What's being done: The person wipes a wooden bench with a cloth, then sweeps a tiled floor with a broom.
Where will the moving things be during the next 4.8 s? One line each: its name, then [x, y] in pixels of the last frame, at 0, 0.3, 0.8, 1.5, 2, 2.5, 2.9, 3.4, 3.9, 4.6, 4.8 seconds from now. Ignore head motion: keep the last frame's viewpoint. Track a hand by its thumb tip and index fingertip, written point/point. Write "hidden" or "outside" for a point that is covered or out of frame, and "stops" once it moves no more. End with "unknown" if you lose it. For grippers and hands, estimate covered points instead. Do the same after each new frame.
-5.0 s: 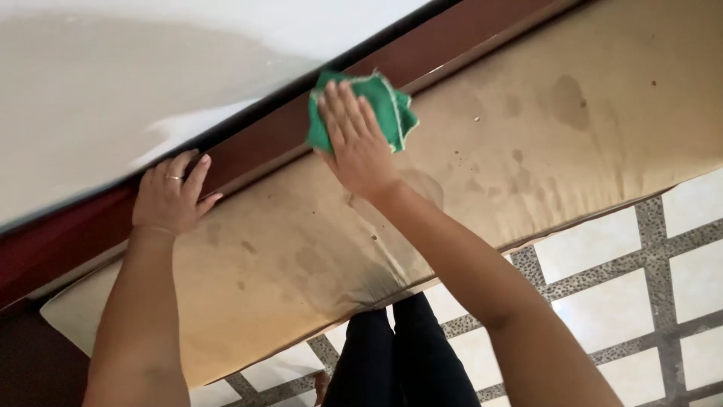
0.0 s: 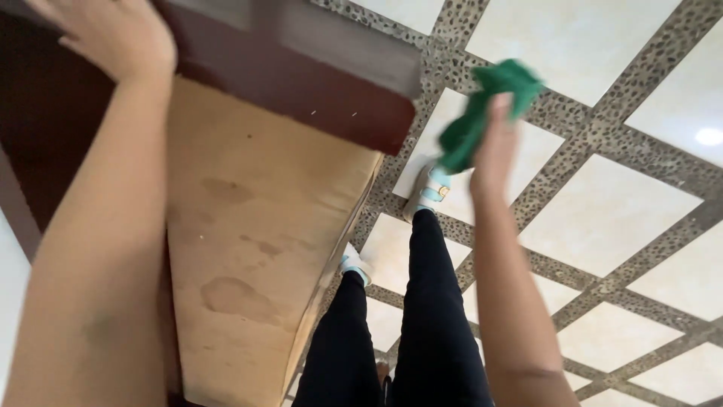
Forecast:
green cleaning cloth: [483, 111] [428, 65] [430, 51] [355, 37] [310, 27] [180, 1] [361, 35] [317, 17] outside outside outside
right hand: [496, 96]/[474, 98] [425, 73]/[408, 71] [428, 45]/[419, 59] [345, 26]/[358, 32] [303, 21]/[308, 19] [189, 10]/outside [350, 30]/[363, 39] [310, 14]/[325, 19] outside outside outside

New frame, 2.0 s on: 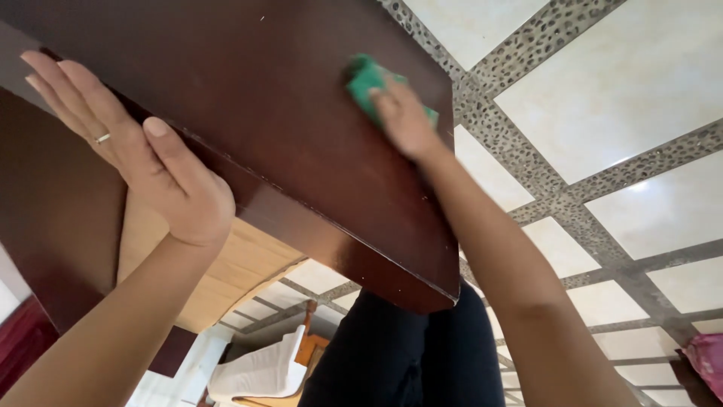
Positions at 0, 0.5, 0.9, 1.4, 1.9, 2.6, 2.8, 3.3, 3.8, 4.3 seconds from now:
green cleaning cloth: [377, 90] [275, 122] [415, 77] [372, 21] [298, 8] outside outside outside [380, 5] outside
left hand: [152, 128]/[74, 73] [162, 121]/[86, 62] [160, 138]/[89, 81] [228, 135]/[134, 77] [176, 153]/[87, 98] [205, 154]/[143, 105] [218, 165]/[201, 124] [216, 161]/[225, 146] [216, 170]/[217, 145] [206, 144]/[131, 105]
right hand: [376, 92]/[376, 70] [286, 140]/[278, 88] [409, 75]/[416, 78] [369, 23]/[379, 22] [300, 18]/[301, 0] [181, 10]/outside outside [102, 11]/outside outside/[387, 11] outside

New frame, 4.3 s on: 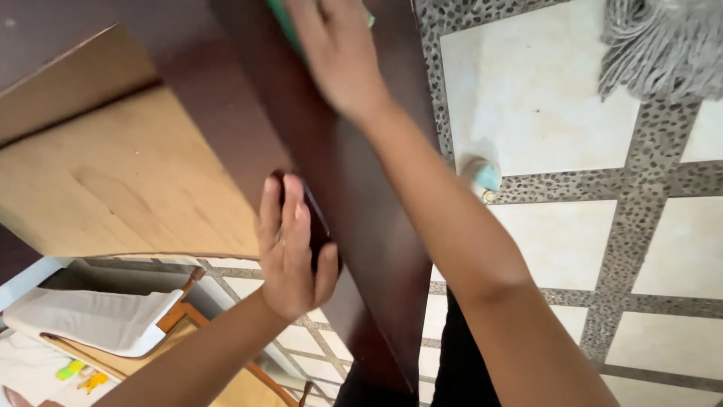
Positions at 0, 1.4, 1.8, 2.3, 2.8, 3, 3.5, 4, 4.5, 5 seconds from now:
green cleaning cloth: [285, 17] [195, 34] [138, 54] [138, 54] [138, 54] [138, 54] hidden hidden hidden hidden
broom with gray and yellow handle: hidden hidden hidden hidden hidden hidden hidden [613, 328] [536, 320] [507, 294]
left hand: [328, 242]/[301, 204] [370, 232]/[339, 178] [401, 275]/[381, 237] outside outside outside outside unknown
right hand: [304, 2]/outside [142, 80]/[129, 26] [529, 335]/[523, 301] outside unknown

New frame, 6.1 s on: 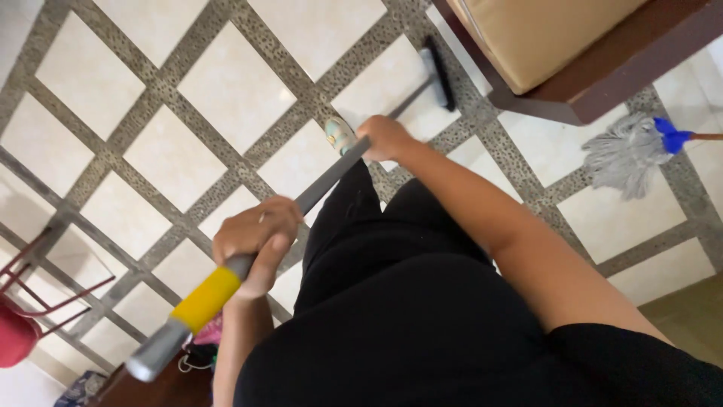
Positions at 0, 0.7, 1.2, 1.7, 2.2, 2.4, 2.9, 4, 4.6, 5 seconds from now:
broom with gray and yellow handle: [359, 148] [365, 123] [334, 113] [288, 70] [353, 92] [351, 84] [276, 43] [292, 45] outside [302, 33]
left hand: [289, 235]/[272, 260] [207, 140]/[202, 169] [63, 120]/[76, 151] outside outside outside outside outside outside outside
right hand: [360, 147]/[367, 147] [354, 117]/[356, 112] [305, 99]/[313, 99] [266, 36]/[276, 32] [320, 25]/[325, 26] [323, 18]/[333, 23] outside outside outside outside

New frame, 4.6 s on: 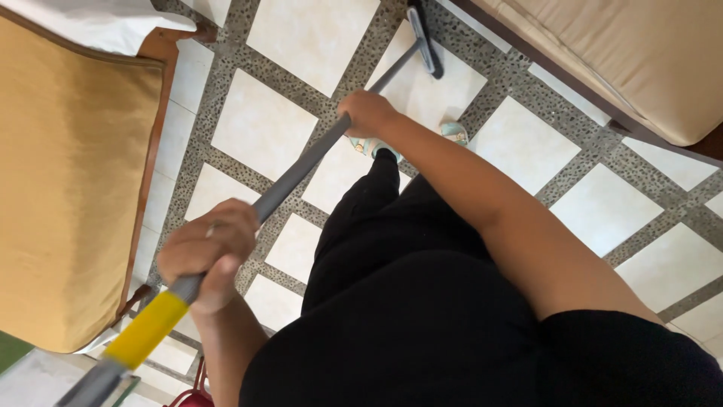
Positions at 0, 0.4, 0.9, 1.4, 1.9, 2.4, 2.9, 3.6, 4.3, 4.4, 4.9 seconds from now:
broom with gray and yellow handle: [341, 125] [392, 135] [252, 138] [308, 107] [198, 34] outside outside outside outside outside outside
left hand: [242, 251]/[225, 274] [283, 201]/[273, 223] [108, 281]/[114, 296] [189, 171]/[187, 196] outside outside outside outside outside outside outside
right hand: [351, 126]/[356, 126] [411, 136]/[412, 134] [293, 136]/[294, 130] [349, 111]/[354, 108] [265, 73]/[273, 70] [259, 39]/[264, 35] [226, 42]/[232, 34] [113, 15]/[118, 12] outside [73, 1]/[87, 1] outside

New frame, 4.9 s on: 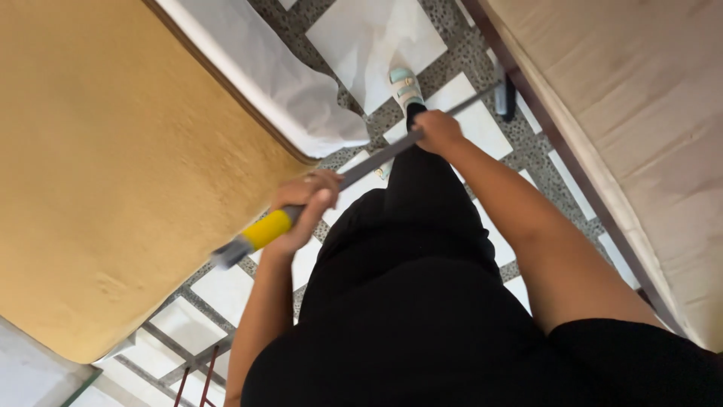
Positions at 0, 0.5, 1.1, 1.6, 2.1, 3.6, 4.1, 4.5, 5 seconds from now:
broom with gray and yellow handle: [409, 140] [349, 60] outside outside outside outside outside outside outside
left hand: [328, 193]/[314, 216] [147, 99]/[162, 150] outside outside/[139, 2] outside outside outside outside unknown
right hand: [412, 131]/[419, 131] [355, 90]/[365, 92] [338, 16]/[346, 20] [365, 40]/[379, 42] outside outside outside outside outside

